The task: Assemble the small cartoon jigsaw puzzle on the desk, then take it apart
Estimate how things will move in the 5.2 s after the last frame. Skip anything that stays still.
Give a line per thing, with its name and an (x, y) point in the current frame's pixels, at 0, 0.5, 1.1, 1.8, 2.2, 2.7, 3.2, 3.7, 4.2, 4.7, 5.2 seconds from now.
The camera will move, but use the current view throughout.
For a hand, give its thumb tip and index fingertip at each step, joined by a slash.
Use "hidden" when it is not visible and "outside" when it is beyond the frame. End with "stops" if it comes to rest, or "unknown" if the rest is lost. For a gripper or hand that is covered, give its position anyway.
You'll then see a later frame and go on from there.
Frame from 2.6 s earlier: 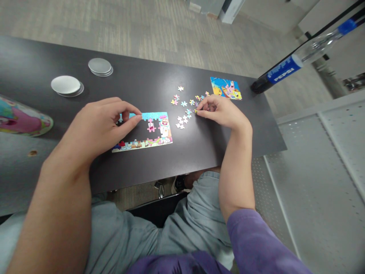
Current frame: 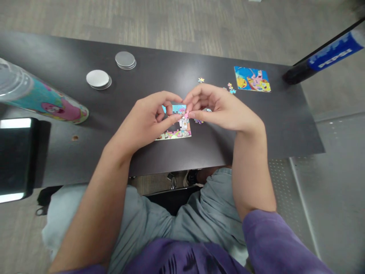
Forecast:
pink jigsaw piece: (186, 116) (183, 120) (182, 122) (173, 118) (174, 116) (176, 125) (177, 128) stops
left hand: (182, 118)/(182, 106) (188, 122)/(184, 117) (188, 124)/(183, 117) (191, 123)/(171, 115) (188, 118)/(172, 114) (169, 114)/(166, 113) (173, 125)/(170, 125) (172, 124)/(170, 125) (163, 116)/(162, 117) (168, 113)/(163, 117) (169, 115)/(162, 117)
right hand: (184, 121)/(185, 107) (180, 127)/(177, 100) (178, 123)/(173, 86) (166, 118)/(165, 85) (174, 115)/(181, 113) (179, 126)/(183, 126) (179, 128)/(185, 126) (176, 131)/(185, 125) (213, 89)/(226, 90) (214, 114)/(216, 107) (201, 122)/(203, 115)

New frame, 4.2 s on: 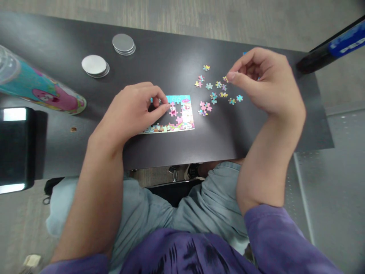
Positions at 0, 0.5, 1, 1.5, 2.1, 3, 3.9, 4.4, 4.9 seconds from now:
pink jigsaw piece: (202, 105) (202, 105) (202, 105) (202, 105) (201, 105) (173, 121) stops
left hand: (165, 107)/(163, 109) (170, 104)/(165, 108) (171, 106)/(164, 108) (166, 104)/(164, 107) (166, 104)/(165, 107) (163, 102)/(166, 104) (173, 117)/(174, 113) (174, 116)/(174, 114) (173, 112)/(173, 114)
right hand: (219, 77)/(233, 79) (219, 106)/(222, 99) (204, 115)/(207, 106) (205, 113)/(207, 103) (200, 112)/(203, 104) (171, 122)/(173, 120) (176, 106)/(190, 102) (204, 97)/(204, 94) (211, 97)/(213, 93)

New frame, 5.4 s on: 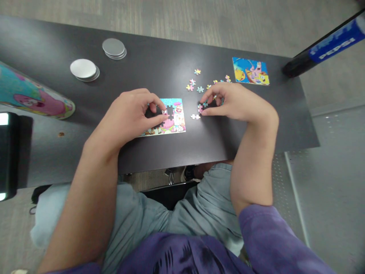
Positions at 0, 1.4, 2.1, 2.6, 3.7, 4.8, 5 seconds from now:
pink jigsaw piece: (200, 109) (167, 114) (166, 119) stops
yellow and pink jigsaw piece: (190, 88) (190, 88) (190, 88) (190, 88) (190, 88) (159, 116) (156, 120)
left hand: (165, 116)/(163, 114) (158, 105)/(162, 106) (158, 108)/(163, 108) (170, 119)/(171, 122) (163, 103)/(161, 106) (149, 103)/(155, 105) (146, 107)/(153, 107)
right hand: (201, 116)/(202, 106) (169, 114)/(166, 114) (172, 109)/(174, 110) (235, 62)/(241, 64) (199, 88)/(203, 88) (159, 116)/(162, 111) (152, 123)/(159, 113)

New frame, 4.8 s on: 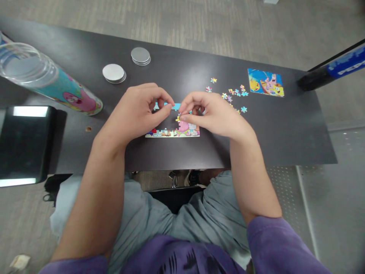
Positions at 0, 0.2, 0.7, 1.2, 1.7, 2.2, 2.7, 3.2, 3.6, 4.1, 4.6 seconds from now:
yellow and pink jigsaw piece: (179, 119) (174, 122) (174, 125) stops
pink and yellow jigsaw piece: (243, 88) (243, 88) (243, 88) (243, 88) (243, 88) (243, 88) (243, 88) (237, 93) (235, 93) (235, 94) (179, 117)
left hand: (169, 106)/(172, 108) (165, 110)/(170, 110) (167, 111)/(170, 112) (172, 124)/(173, 123) (173, 118)/(171, 120) (170, 109)/(169, 111) (172, 108)/(170, 110) (174, 106)/(169, 110) (167, 104)/(169, 110) stops
right hand: (177, 119)/(180, 114) (170, 125)/(177, 117) (169, 128)/(177, 121) (176, 127)/(179, 122) (187, 102)/(197, 104) (245, 87)/(251, 88) (235, 94)/(242, 93) (233, 97)/(241, 94) (235, 97)/(239, 96) (228, 96)/(239, 93) (174, 119)/(180, 115)

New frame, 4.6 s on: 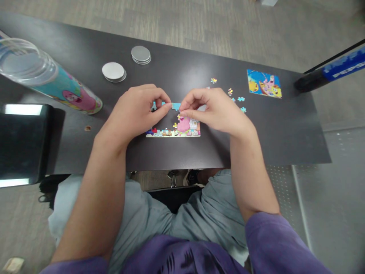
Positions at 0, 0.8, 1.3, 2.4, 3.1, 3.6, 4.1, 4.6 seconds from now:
right hand: (175, 119)/(181, 115) (175, 119)/(177, 114) (178, 112)/(179, 111) (228, 92)/(233, 89) (241, 94)/(241, 94) (237, 101)/(239, 100) (215, 114)/(219, 108) (217, 113)/(219, 109)

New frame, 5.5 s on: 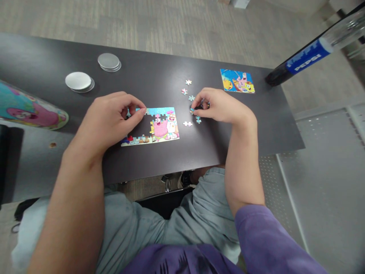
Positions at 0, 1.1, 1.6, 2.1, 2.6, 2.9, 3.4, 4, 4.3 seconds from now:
turquoise jigsaw piece: (192, 111) (179, 112) (150, 111) (151, 112) (153, 115) (153, 119) stops
left hand: (143, 110)/(145, 112) (143, 109)/(146, 112) (142, 110)/(147, 111) (142, 111)/(148, 111) (146, 114)/(150, 114) (144, 114)/(150, 114) (149, 117)/(150, 121) (153, 114)/(152, 117) (146, 113)/(149, 115)
right hand: (195, 114)/(195, 112) (180, 116)/(180, 115) (151, 116)/(153, 114) (153, 118)/(154, 119) (157, 111)/(156, 112) (200, 80)/(198, 79) (226, 91)/(224, 90) (192, 123)/(196, 119) (190, 124)/(189, 124)

